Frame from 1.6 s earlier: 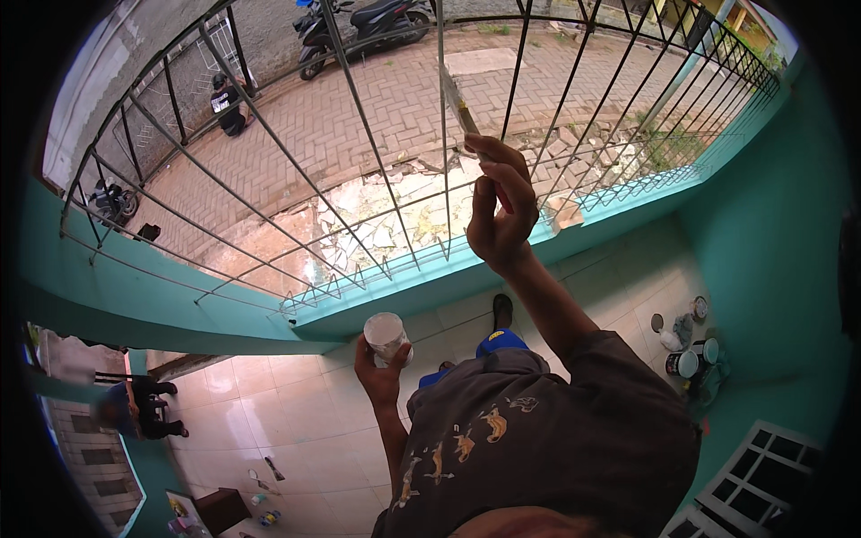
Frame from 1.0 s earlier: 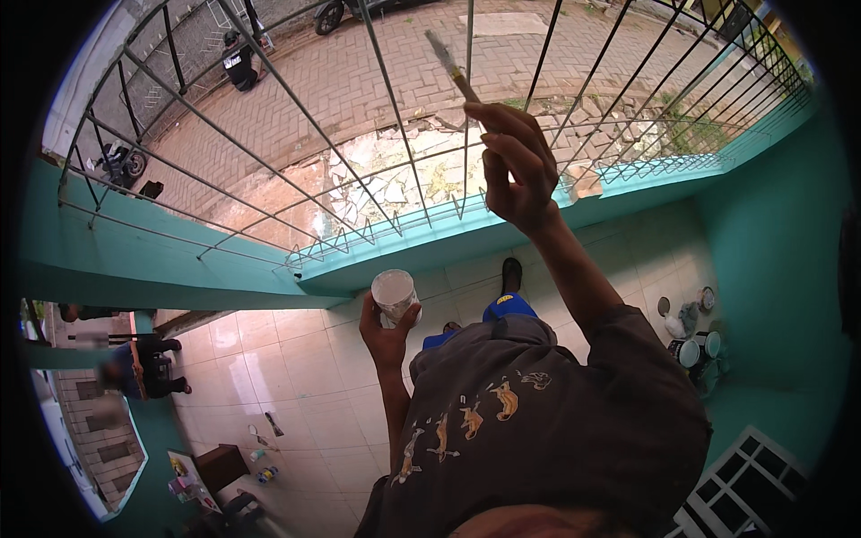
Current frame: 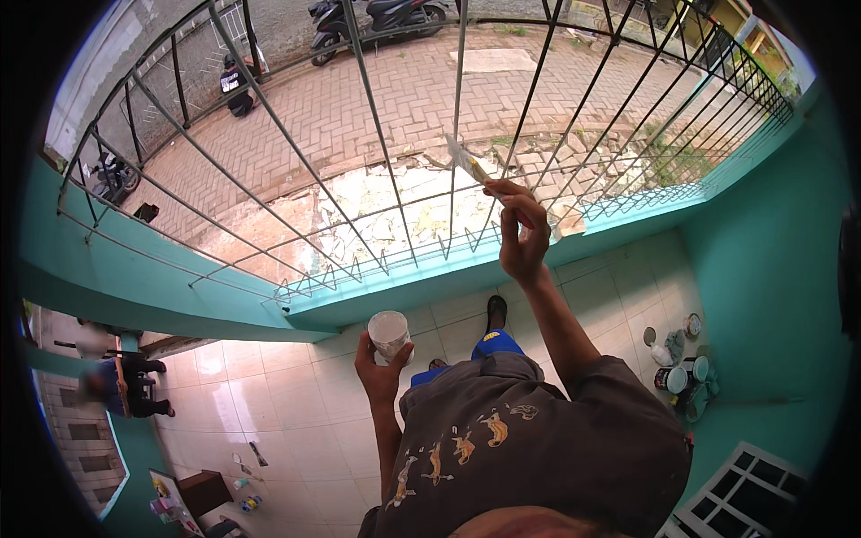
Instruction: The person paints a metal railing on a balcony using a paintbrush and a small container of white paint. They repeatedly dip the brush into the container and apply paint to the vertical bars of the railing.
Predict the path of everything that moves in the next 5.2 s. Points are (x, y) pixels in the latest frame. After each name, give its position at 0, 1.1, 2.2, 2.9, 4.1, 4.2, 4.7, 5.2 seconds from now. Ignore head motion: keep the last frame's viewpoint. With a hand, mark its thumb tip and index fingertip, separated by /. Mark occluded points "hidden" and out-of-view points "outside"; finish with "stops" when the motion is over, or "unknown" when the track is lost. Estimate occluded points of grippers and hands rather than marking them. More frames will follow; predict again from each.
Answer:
flat paintbrush: (480, 174) (565, 70) (576, 83) (584, 85) (577, 55) (584, 54) (596, 67) (598, 60)
small white paint container: (390, 336) (394, 320) (415, 301) stops
left hand: (410, 346)/(383, 329) (417, 330)/(387, 310) (436, 313)/(405, 287) (436, 305)/(408, 282) stops
right hand: (509, 207)/(510, 198) (629, 114)/(621, 95) (627, 130)/(628, 113) (633, 141)/(637, 125) (629, 88)/(637, 76) (640, 88)/(648, 79) (646, 92)/(650, 89) (640, 97)/(653, 89)

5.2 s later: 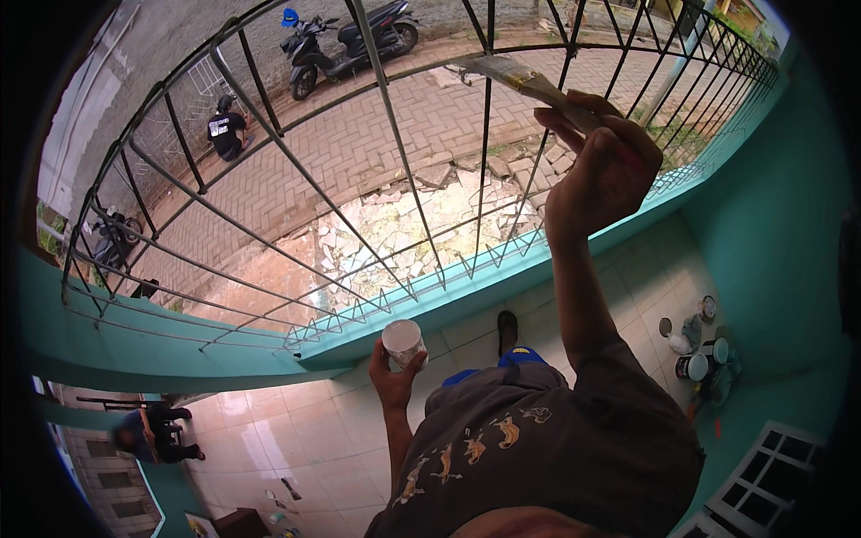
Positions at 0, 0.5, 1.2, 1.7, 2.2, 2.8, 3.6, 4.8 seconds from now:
flat paintbrush: (543, 91) (536, 103) (483, 130) (481, 129) (462, 122) (476, 89) (497, 104) outside
right hand: (599, 130)/(615, 114) (581, 170)/(608, 141) (551, 204)/(563, 170) (541, 165)/(549, 140) (508, 165)/(508, 150) (564, 144)/(569, 107) (577, 140)/(578, 111) (610, 17)/outside

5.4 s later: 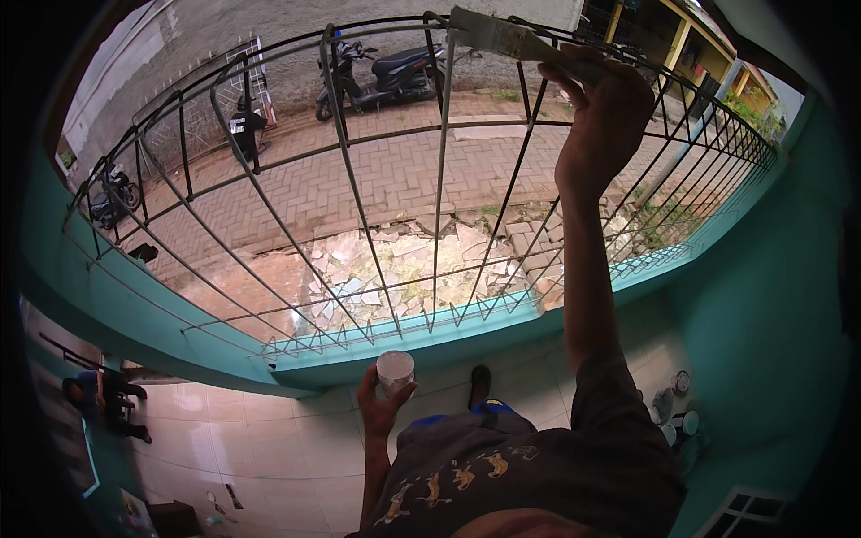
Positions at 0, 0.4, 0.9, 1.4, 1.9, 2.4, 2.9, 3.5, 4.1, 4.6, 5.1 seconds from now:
flat paintbrush: (538, 51) (551, 58) (559, 97) (570, 93) (579, 80) (585, 66) (588, 66) (587, 65) (571, 84) (583, 70) (535, 96)
right hand: (614, 85)/(613, 62) (619, 98)/(619, 79) (607, 144)/(623, 133) (602, 150)/(635, 146) (606, 137)/(639, 136) (621, 97)/(643, 95) (630, 101)/(651, 100) (626, 95)/(648, 97) (596, 134)/(628, 134) (605, 121)/(645, 124) (575, 138)/(602, 123)

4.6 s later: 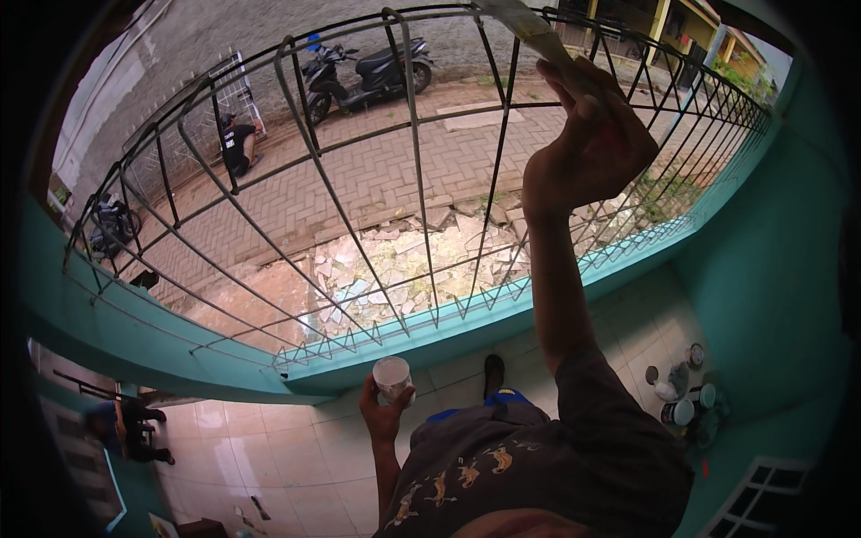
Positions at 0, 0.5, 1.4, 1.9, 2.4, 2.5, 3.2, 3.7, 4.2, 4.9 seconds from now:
flat paintbrush: (546, 43) (498, 78) (509, 41) (511, 19) (528, 39) (507, 36) (519, 36) (538, 64) stops
small white paint container: (393, 379) (392, 378) (393, 380) (394, 379) (396, 378) (397, 377) (393, 377) (393, 378) (386, 382) (378, 393)
left hand: (412, 389)/(384, 370) (412, 389)/(385, 371) (413, 391)/(384, 372) (414, 389)/(387, 370) (416, 388)/(390, 368) (416, 388)/(388, 368) (412, 388)/(385, 369) (411, 388)/(386, 368) (406, 392)/(379, 372) (396, 405)/(370, 383)
right hand: (578, 95)/(622, 93) (545, 117)/(574, 97) (568, 51)/(584, 52) (573, 39)/(593, 41) (593, 47)/(607, 49) (558, 42)/(573, 42) (581, 79)/(598, 65) (569, 107)/(597, 103) (557, 107)/(585, 104) (560, 99)/(583, 95)

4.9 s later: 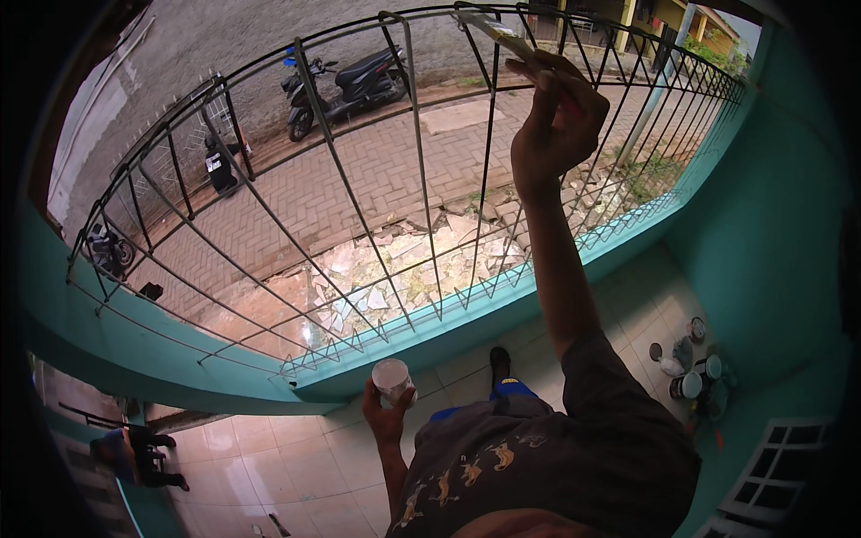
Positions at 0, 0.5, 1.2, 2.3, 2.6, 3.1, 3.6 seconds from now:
flat paintbrush: (519, 50) (554, 108) (554, 38) (548, 75) (504, 76) (568, 71) (509, 113)
small white paint container: (393, 381) (396, 399) (446, 371) (446, 379) (437, 373) (431, 367) (437, 370)
left hand: (412, 390)/(384, 372) (416, 408)/(389, 390) (469, 376)/(437, 366) (468, 382)/(434, 374) (460, 378)/(427, 366) (453, 374)/(420, 360) (459, 378)/(425, 364)
right hand: (539, 74)/(558, 69) (621, 157)/(623, 146) (610, 60)/(609, 46) (551, 124)/(582, 118) (505, 151)/(522, 147) (609, 96)/(620, 89) (515, 178)/(529, 177)

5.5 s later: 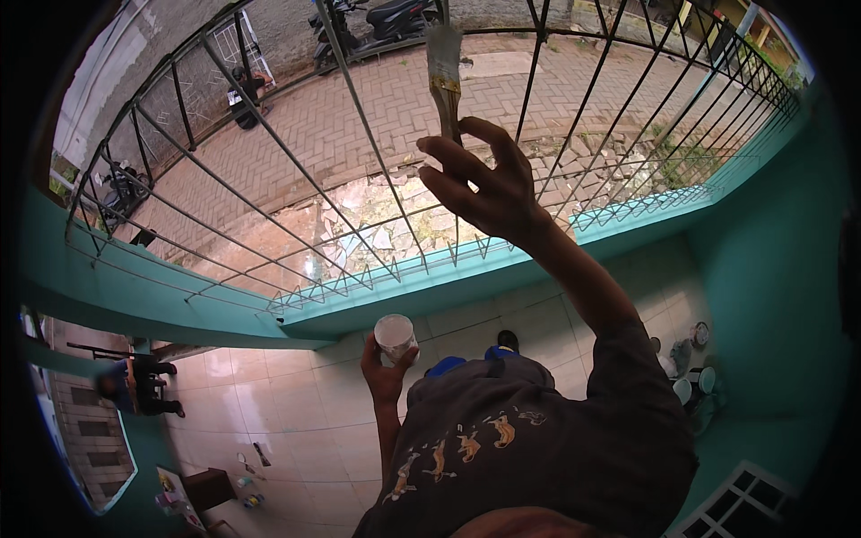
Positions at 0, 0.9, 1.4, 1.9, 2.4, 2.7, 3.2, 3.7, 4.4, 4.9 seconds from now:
flat paintbrush: (445, 94) (480, 92) (506, 73) (455, 130) (508, 108) (474, 112) (445, 140) (483, 109) (468, 126) (459, 151)
right hand: (434, 177)/(426, 177) (517, 132)/(526, 112) (565, 114)/(571, 96) (449, 197)/(452, 193) (544, 145)/(555, 136) (468, 170)/(477, 164) (436, 212)/(438, 206) (513, 144)/(518, 131) (471, 176)/(485, 167) (449, 211)/(453, 209)

